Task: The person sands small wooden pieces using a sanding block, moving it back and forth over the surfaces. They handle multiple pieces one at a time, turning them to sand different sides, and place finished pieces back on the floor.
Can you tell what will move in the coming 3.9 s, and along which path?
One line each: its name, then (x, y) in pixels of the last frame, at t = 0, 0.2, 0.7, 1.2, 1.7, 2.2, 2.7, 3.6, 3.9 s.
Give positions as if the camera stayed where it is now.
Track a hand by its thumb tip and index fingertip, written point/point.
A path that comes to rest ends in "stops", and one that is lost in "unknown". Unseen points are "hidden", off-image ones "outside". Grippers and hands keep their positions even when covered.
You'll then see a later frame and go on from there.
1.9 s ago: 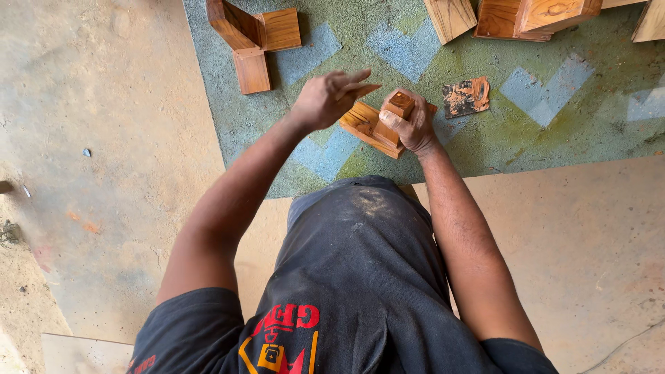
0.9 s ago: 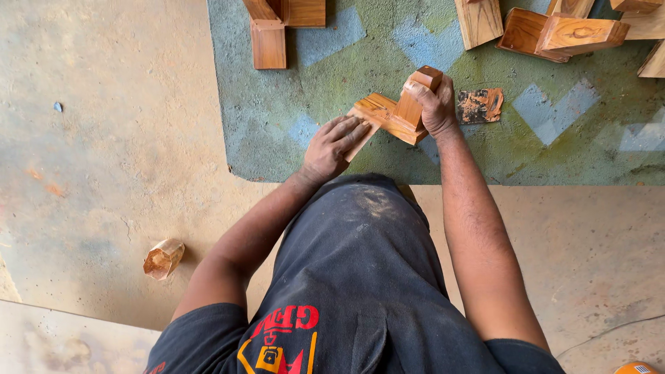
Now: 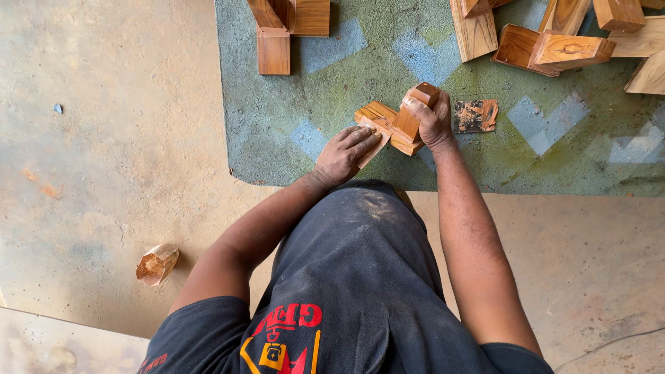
thin putty-stained scraper blade: (374, 142) (372, 144) (355, 153) (307, 146) (314, 137) (304, 135) (300, 126) (362, 141) (369, 132)
wooden leg with L-shaped base: (401, 122) (401, 123) (401, 116) (410, 27) (390, 49) (379, 83) (415, 73) (411, 124) (413, 123)
left hand: (372, 153)/(381, 135) (372, 156)/(380, 138) (352, 169)/(358, 146) (307, 152)/(307, 140) (312, 144)/(315, 132) (307, 140)/(309, 128) (299, 135)/(301, 121) (359, 160)/(372, 140) (363, 162)/(379, 144)
right hand: (410, 103)/(408, 101) (410, 106)/(407, 103) (413, 94)/(408, 92) (401, 22)/(424, 20) (368, 94)/(391, 63) (391, 100)/(408, 87) (434, 110)/(452, 99) (416, 167)/(438, 136) (418, 169)/(438, 136)

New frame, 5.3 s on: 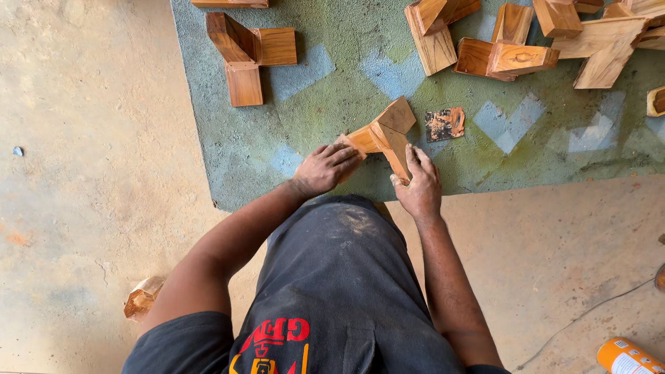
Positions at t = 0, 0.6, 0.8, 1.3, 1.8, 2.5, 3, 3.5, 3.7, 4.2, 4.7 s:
thin putty-stained scraper blade: (351, 152) (320, 165) (313, 162) (277, 161) (284, 154) (297, 161) (310, 189) (343, 184) (340, 177) (312, 161) (304, 150)
wooden leg with L-shaped base: (387, 135) (386, 147) (384, 142) (326, 31) (347, 34) stops
wooden leg with L-shaped base: outside outside outside outside outside outside (377, 176) (393, 143) (385, 139) (374, 154) (364, 131)
left hand: (345, 173)/(360, 156) (321, 167)/(324, 153) (314, 165)/(316, 150) (280, 162)/(279, 149) (288, 155)/(283, 144) (302, 165)/(299, 153) (313, 194)/(315, 181) (340, 187)/(336, 170) (342, 178)/(342, 161) (312, 160)/(316, 145) (287, 143)/(306, 140)
right hand: (394, 178)/(411, 144) (407, 130)/(407, 135) (403, 116)/(393, 120) (344, 28)/(348, 38) outside (414, 12)/outside (391, 136)/(387, 134) (405, 104)/(392, 103) (390, 102)/(383, 109) (389, 131)/(387, 121) (380, 103)/(391, 85)

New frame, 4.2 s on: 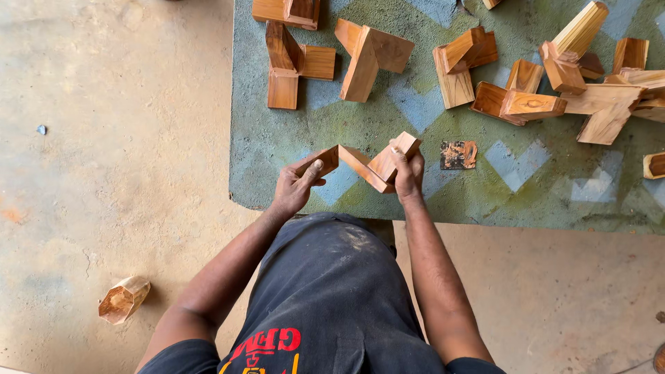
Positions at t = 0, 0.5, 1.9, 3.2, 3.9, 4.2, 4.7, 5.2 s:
thin putty-stained scraper blade: (319, 164) (313, 153) (353, 168) (343, 174) (327, 150) (351, 179) (363, 191) (375, 182)
wooden leg with L-shaped base: (378, 165) (372, 142) (375, 163) (376, 166) (394, 173) (391, 166) (402, 161) (401, 163)
left hand: (319, 162)/(325, 151) (299, 142)/(316, 145) (353, 171)/(363, 158) (342, 171)/(351, 160) (328, 157)/(334, 143) (352, 184)/(362, 169) (358, 193)/(375, 175) (370, 189)/(381, 172)
right hand: (395, 150)/(394, 142) (390, 122)/(402, 109) (395, 164)/(379, 167) (395, 167)/(377, 169) (454, 171)/(425, 165) (453, 171)/(424, 160) (460, 177)/(443, 157) (459, 183)/(447, 165)

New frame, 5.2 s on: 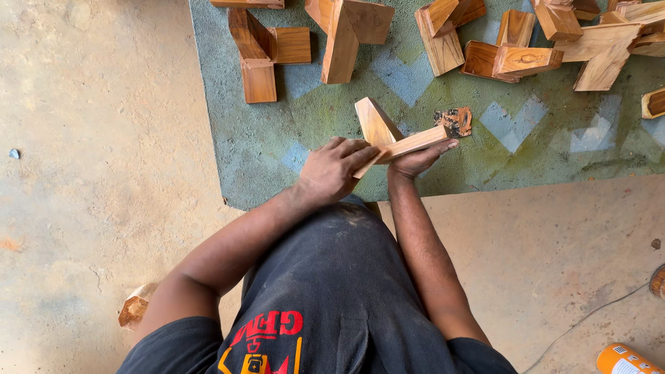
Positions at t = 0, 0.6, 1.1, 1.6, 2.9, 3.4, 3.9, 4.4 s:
thin putty-stained scraper blade: (370, 163) (335, 162) (311, 137) (318, 140) (397, 213) (446, 219) (479, 164) (398, 95)
wooden leg with L-shaped base: (394, 136) (400, 135) (370, 143) (373, 142) (365, 132) (365, 132) (365, 132) (385, 129)
left hand: (366, 171)/(375, 152) (339, 167)/(348, 155) (310, 142)/(312, 131) (314, 146)/(314, 128) (384, 228)/(413, 176) (433, 239)/(442, 206) (401, 203)/(395, 186) (382, 147)/(377, 125)
right hand: (455, 149)/(441, 131) (453, 131)/(444, 119) (398, 147)/(383, 136) (357, 163)/(388, 126) (413, 207)/(405, 192) (450, 203)/(440, 196) (492, 155)/(487, 150) (420, 89)/(413, 102)

